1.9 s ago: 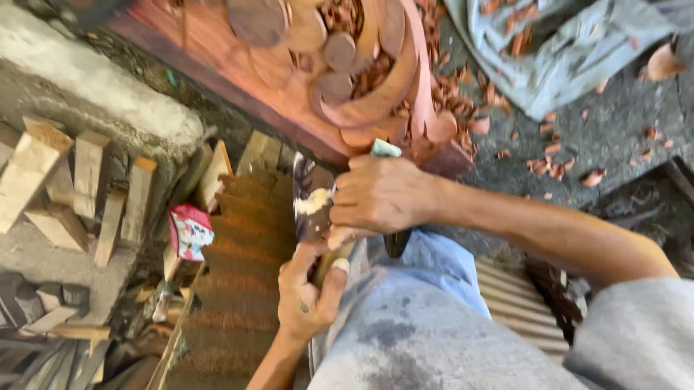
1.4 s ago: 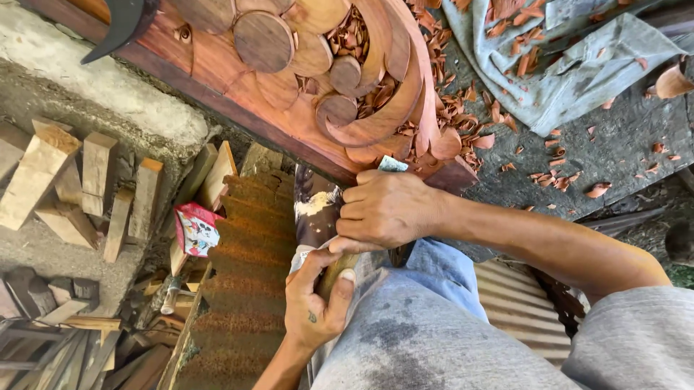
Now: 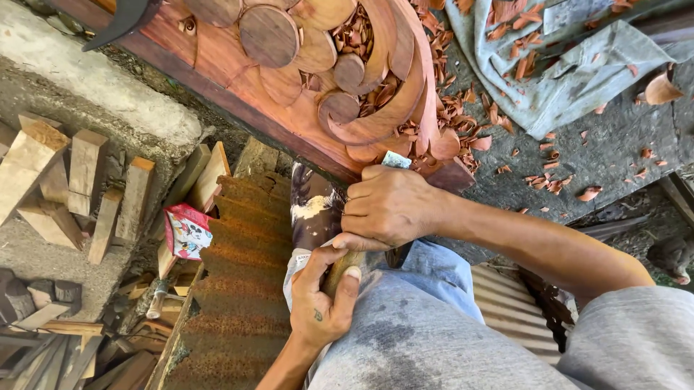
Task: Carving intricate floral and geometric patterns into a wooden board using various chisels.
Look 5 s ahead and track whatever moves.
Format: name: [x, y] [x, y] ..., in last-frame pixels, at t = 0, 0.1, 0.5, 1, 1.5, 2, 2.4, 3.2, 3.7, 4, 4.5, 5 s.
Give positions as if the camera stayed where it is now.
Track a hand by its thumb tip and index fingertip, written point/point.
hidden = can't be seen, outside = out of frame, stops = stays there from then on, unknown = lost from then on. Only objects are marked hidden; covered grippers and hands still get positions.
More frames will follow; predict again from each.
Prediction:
wide chisel with wooden handle: [362, 227] [364, 227] [371, 232] [353, 239] [354, 233] [362, 226] [363, 218] [359, 239] [360, 239] [364, 236] [371, 219] [341, 250]
left hand: [353, 271]/[345, 258] [353, 270]/[347, 256] [353, 280]/[353, 264] [334, 286]/[333, 256] [340, 280]/[337, 252] [347, 271]/[344, 248] [348, 261]/[346, 238] [344, 283]/[342, 255] [348, 278]/[344, 254] [355, 277]/[350, 263] [355, 259]/[357, 246] [321, 295]/[324, 263]
right hand: [337, 246]/[368, 227] [335, 241]/[369, 227] [342, 243]/[371, 232] [353, 277]/[339, 239] [356, 274]/[342, 232] [360, 275]/[358, 225] [350, 263]/[361, 218] [367, 296]/[349, 239] [348, 266]/[357, 239] [341, 248]/[360, 234] [338, 235]/[353, 216] [342, 291]/[325, 243]

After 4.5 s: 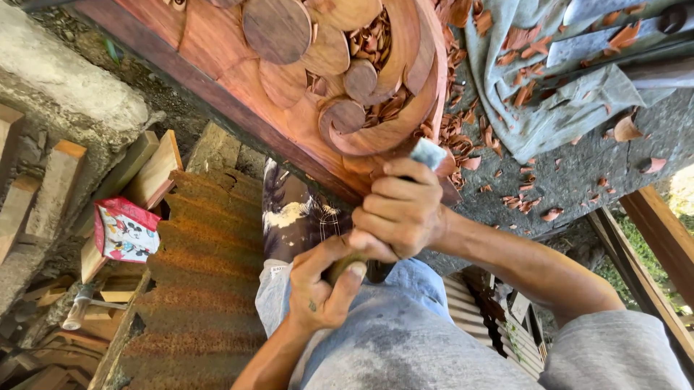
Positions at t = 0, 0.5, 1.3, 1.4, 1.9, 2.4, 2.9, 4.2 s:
wide chisel with wooden handle: [380, 222] [342, 254] [341, 251] [341, 251] [343, 248] [351, 240] [361, 220] [361, 217]
left hand: [355, 264]/[358, 249] [315, 302]/[320, 265] [317, 302]/[324, 261] [315, 299]/[322, 258] [318, 296]/[325, 259] [323, 283]/[327, 252] [330, 263]/[333, 233] [330, 260]/[337, 228]
right hand: [345, 237]/[363, 217] [339, 300]/[325, 244] [342, 286]/[327, 237] [342, 285]/[327, 235] [341, 288]/[331, 233] [340, 287]/[341, 226] [335, 257]/[345, 212] [350, 258]/[347, 204]

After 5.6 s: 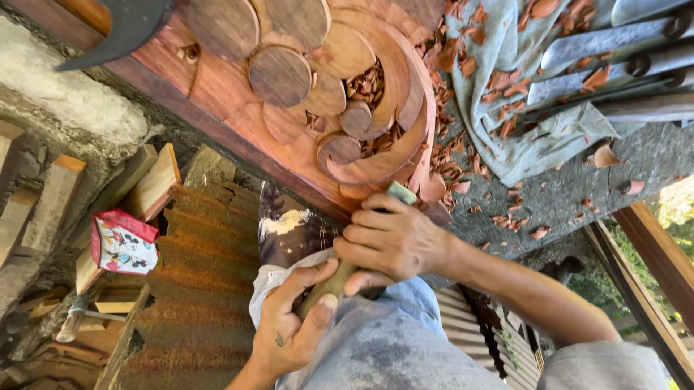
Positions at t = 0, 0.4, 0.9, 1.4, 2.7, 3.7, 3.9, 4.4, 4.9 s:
wide chisel with wooden handle: [354, 258] [355, 261] [359, 252] [356, 245] [346, 257] [352, 250] [354, 248] [357, 242] [368, 228]
left hand: [329, 300]/[329, 267] [334, 297]/[333, 272] [338, 292]/[339, 274] [336, 283]/[338, 263] [324, 290]/[326, 265] [326, 289]/[328, 262] [332, 284]/[333, 259] [336, 281]/[338, 266] [345, 273]/[350, 250]
right hand: [345, 292]/[340, 245] [336, 291]/[353, 251] [339, 255]/[351, 248] [336, 246]/[351, 237] [323, 282]/[337, 241] [331, 275]/[340, 236] [333, 266]/[343, 232] [341, 243]/[349, 234] [351, 242]/[348, 224]

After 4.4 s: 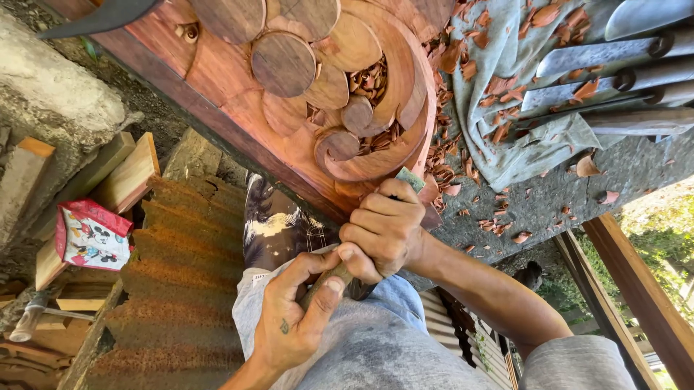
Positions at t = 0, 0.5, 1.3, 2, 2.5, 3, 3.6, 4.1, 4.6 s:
wide chisel with wooden handle: [359, 244] [371, 230] [378, 226] [371, 226] [343, 266] [346, 254] [362, 239] [360, 244] [370, 242]
left hand: [336, 283]/[337, 266] [345, 274]/[350, 251] [349, 272]/[356, 249] [341, 269]/[353, 245] [318, 309]/[321, 280] [321, 291]/[326, 268] [329, 277]/[337, 256] [338, 289]/[337, 259] [349, 282]/[348, 266]
right hand: [343, 246]/[351, 235] [354, 245]/[352, 225] [354, 248]/[354, 225] [354, 243]/[349, 222] [334, 308]/[326, 254] [326, 295]/[331, 243] [334, 271]/[343, 233] [341, 278]/[346, 240] [340, 255]/[368, 244]

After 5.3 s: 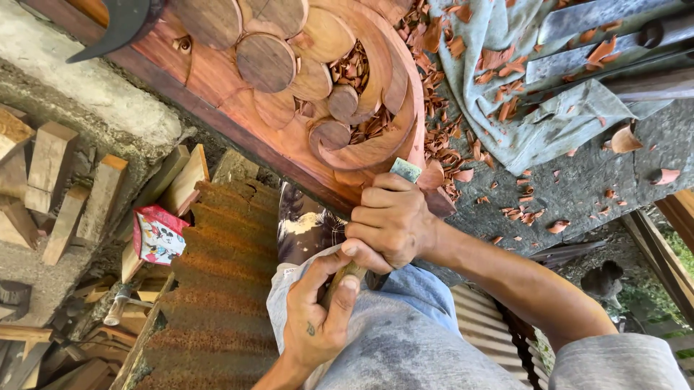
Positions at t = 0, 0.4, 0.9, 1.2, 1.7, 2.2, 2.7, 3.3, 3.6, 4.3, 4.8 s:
wide chisel with wooden handle: [367, 238] [371, 235] [369, 239] [368, 245] [373, 241] [372, 242] [365, 259] [332, 255] [335, 253] [507, 322] outside
left hand: [350, 280]/[350, 260] [355, 276]/[355, 254] [352, 281]/[353, 264] [352, 288]/[353, 265] [358, 285]/[356, 261] [356, 280]/[355, 261] [337, 306]/[342, 271] [316, 296]/[318, 267] [312, 289]/[318, 260] [442, 245]/[449, 199] [416, 320]/[458, 295]
right hand: [346, 245]/[361, 236] [353, 236]/[365, 233] [343, 253]/[358, 238] [348, 254]/[363, 243] [354, 247]/[364, 238] [353, 244]/[360, 235] [344, 285]/[349, 251] [323, 291]/[324, 248] [327, 306]/[320, 243] [471, 335]/[501, 304] outside/[498, 374]

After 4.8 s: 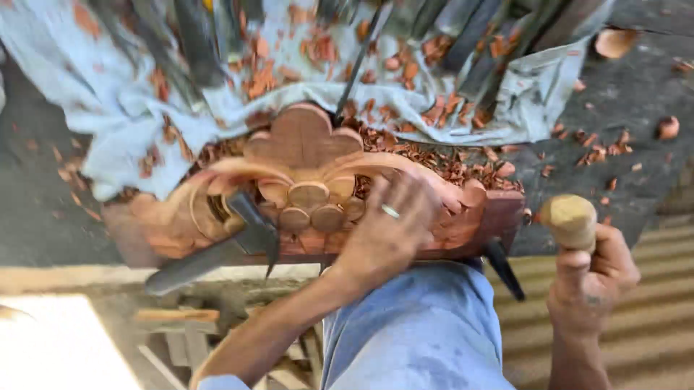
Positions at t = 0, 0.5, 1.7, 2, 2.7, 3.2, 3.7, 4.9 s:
wide chisel with wooden handle: [580, 236] [502, 240] [384, 332] [337, 261] [258, 109] [265, 102] [268, 102] [277, 95]
left hand: [435, 237]/[443, 200] [394, 209]/[404, 174] [335, 125]/[358, 84] [309, 100]/[319, 75] [215, 105]/[249, 88] [222, 95]/[254, 84] [228, 90]/[257, 82] [235, 78]/[265, 74]
right hand: [573, 258]/[568, 235] [512, 250]/[498, 239] [379, 349]/[376, 323] [318, 256]/[348, 248] [230, 118]/[258, 91] [228, 101]/[267, 84] [230, 97]/[270, 87] [246, 86]/[280, 79]

